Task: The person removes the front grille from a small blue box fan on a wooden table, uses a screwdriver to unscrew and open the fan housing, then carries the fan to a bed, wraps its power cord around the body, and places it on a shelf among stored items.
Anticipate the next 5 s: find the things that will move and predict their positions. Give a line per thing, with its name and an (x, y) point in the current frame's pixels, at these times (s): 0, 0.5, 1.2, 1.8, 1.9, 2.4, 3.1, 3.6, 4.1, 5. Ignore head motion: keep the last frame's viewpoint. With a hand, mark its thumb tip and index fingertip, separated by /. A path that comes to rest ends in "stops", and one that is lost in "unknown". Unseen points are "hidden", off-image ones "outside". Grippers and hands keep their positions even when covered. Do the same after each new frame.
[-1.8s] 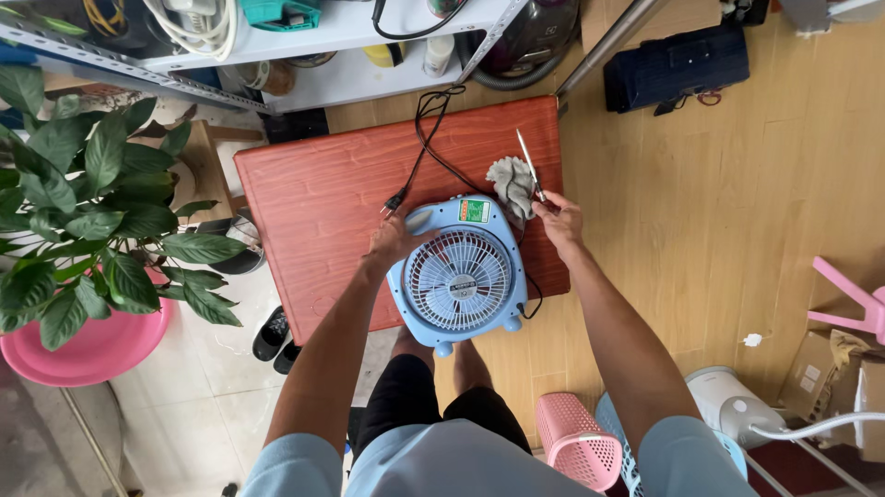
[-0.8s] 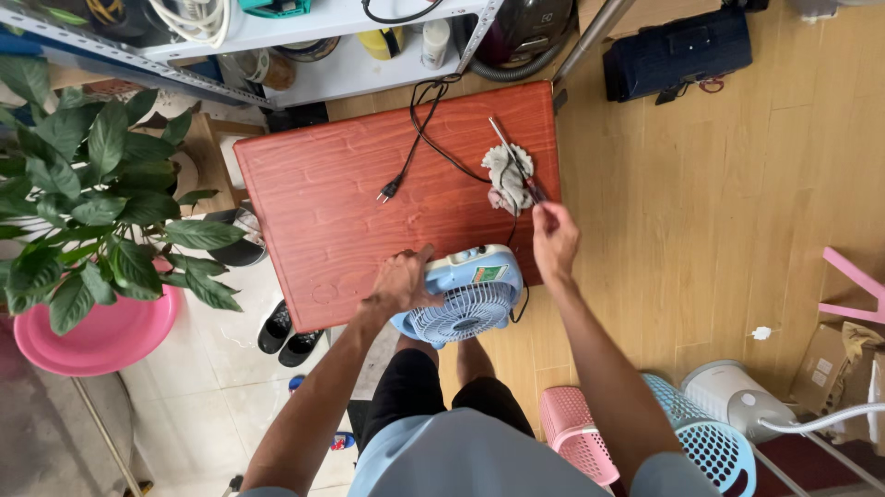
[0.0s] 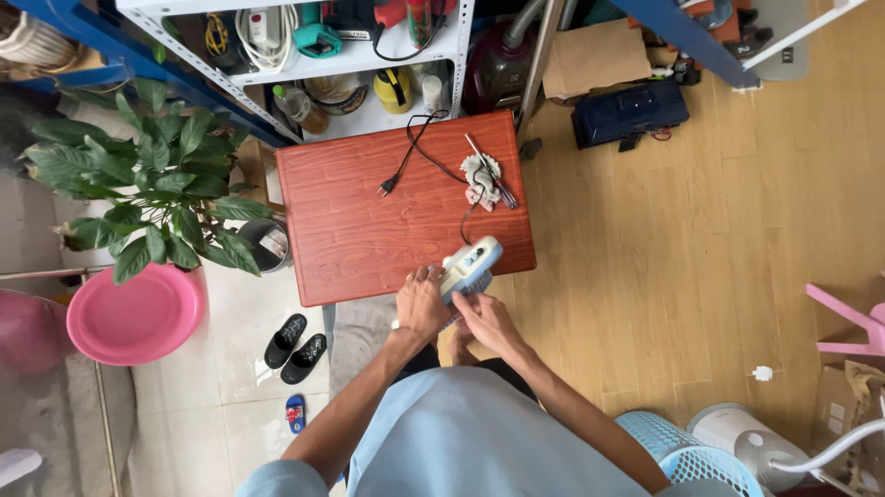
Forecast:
blue and white box fan: (459, 279) (454, 258) (463, 246) (457, 248) (454, 251) (459, 263) (607, 324) (712, 375) (805, 360) outside
black power cord: (420, 144) (420, 144) (418, 148) (426, 155) (424, 158) (385, 162) (505, 186) (664, 237) (793, 261) outside
left hand: (456, 304)/(441, 271) (477, 298)/(455, 273) (403, 187)/(398, 195) (431, 164)/(408, 166) (429, 168)/(403, 167) (383, 176)/(381, 179) (483, 206)/(477, 206) (644, 253)/(641, 251) (773, 256)/(767, 256) outside
right hand: (456, 296)/(463, 310) (446, 274)/(469, 276) (471, 258)/(486, 248) (471, 268)/(485, 260) (468, 271)/(481, 264) (485, 280)/(493, 282) (697, 371)/(675, 365) (789, 424)/(757, 416) (865, 396)/(824, 393) outside

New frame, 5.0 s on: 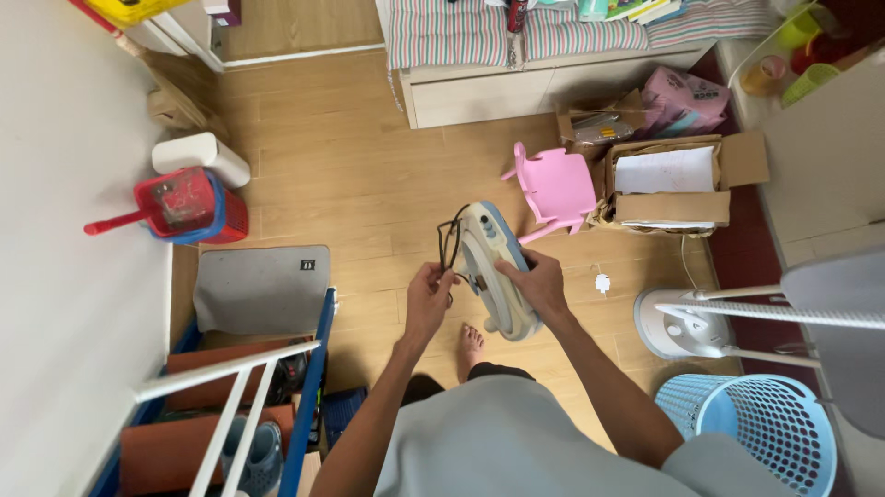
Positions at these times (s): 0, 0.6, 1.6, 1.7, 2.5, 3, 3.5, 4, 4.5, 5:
blue and white box fan: (498, 271) (478, 136) outside outside outside outside (711, 23) (727, 26) (734, 11) outside
black power cord: (451, 244) (455, 103) outside outside outside outside hidden hidden hidden hidden
left hand: (449, 271)/(449, 270) (457, 128)/(445, 105) (586, 5)/outside (591, 13)/outside (647, 5)/(670, 1) outside outside outside/(719, 1) outside outside
right hand: (497, 264)/(507, 250) (476, 127)/(502, 131) (616, 12)/(641, 2) (632, 13)/(651, 8) outside outside (797, 56)/(785, 69) (761, 87)/(790, 90) (747, 95)/(751, 96) (731, 11)/(751, 16)

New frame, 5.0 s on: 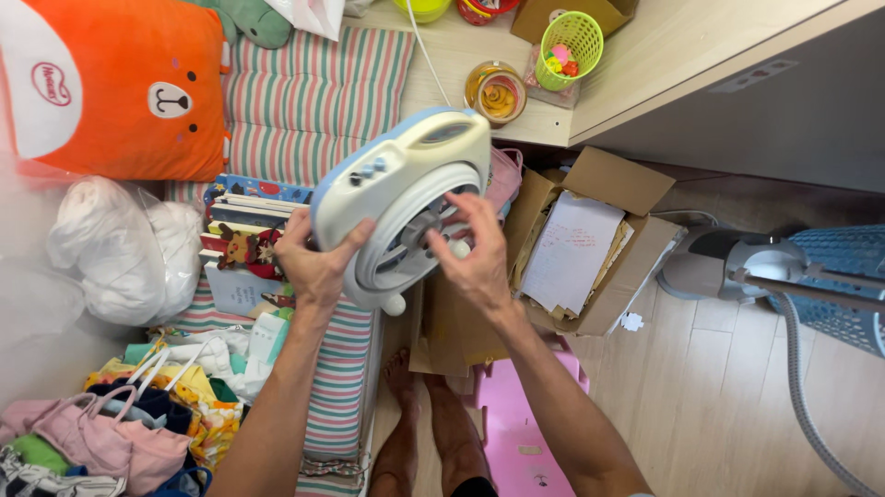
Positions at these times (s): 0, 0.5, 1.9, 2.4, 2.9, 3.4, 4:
blue and white box fan: (401, 204) (385, 143) (415, 67) (367, 85) (262, 117) (253, 116) (259, 120)
black power cord: hidden hidden (26, 126) (28, 160) (203, 292) (325, 291) (345, 262)
left hand: (366, 223)/(344, 210) (334, 157)/(317, 130) outside outside (189, 339)/(169, 330) (299, 298)/(295, 280) (322, 289)/(318, 276)
right hand: (431, 236)/(446, 194) (445, 101)/(454, 63) (487, 47)/(504, 16) (427, 63)/(444, 35) (300, 102)/(310, 67) (294, 113)/(298, 49) (317, 129)/(313, 61)

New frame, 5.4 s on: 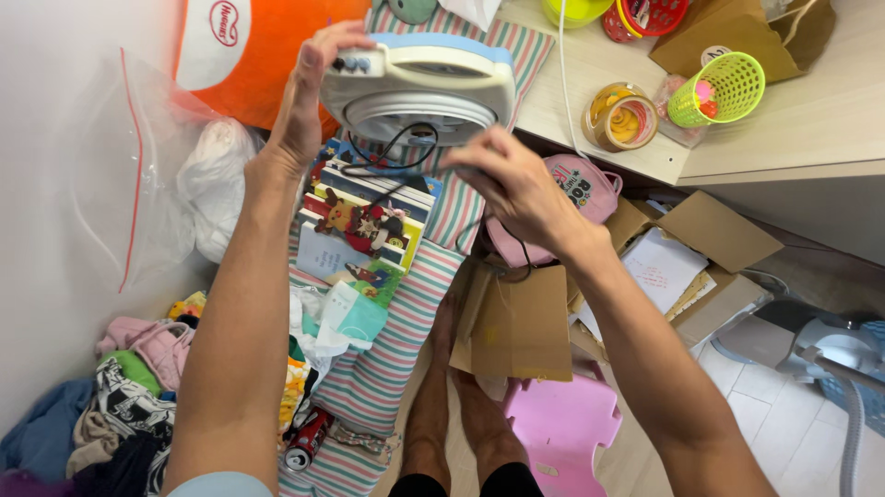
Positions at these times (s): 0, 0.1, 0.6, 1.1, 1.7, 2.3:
blue and white box fan: (420, 88) (408, 89) (387, 108) (406, 113) (412, 122) (412, 122)
black power cord: (442, 173) (383, 132) (414, 90) (487, 131) (532, 101) (466, 65)
left hand: (308, 57)/(371, 51) (280, 62)/(363, 61) (299, 133)/(286, 113) unknown
right hand: (460, 179)/(445, 164) (425, 106)/(417, 94) (426, 70)/(428, 85) (483, 51)/(473, 71) (512, 30)/(504, 84) (479, 103)/(487, 89)

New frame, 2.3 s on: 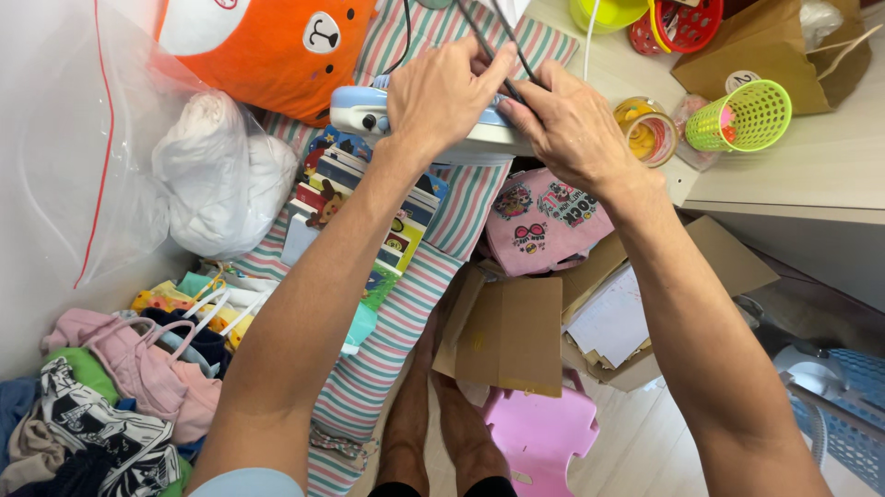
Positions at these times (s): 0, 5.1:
black power cord: (498, 62) outside
left hand: (515, 48)/(493, 72) outside

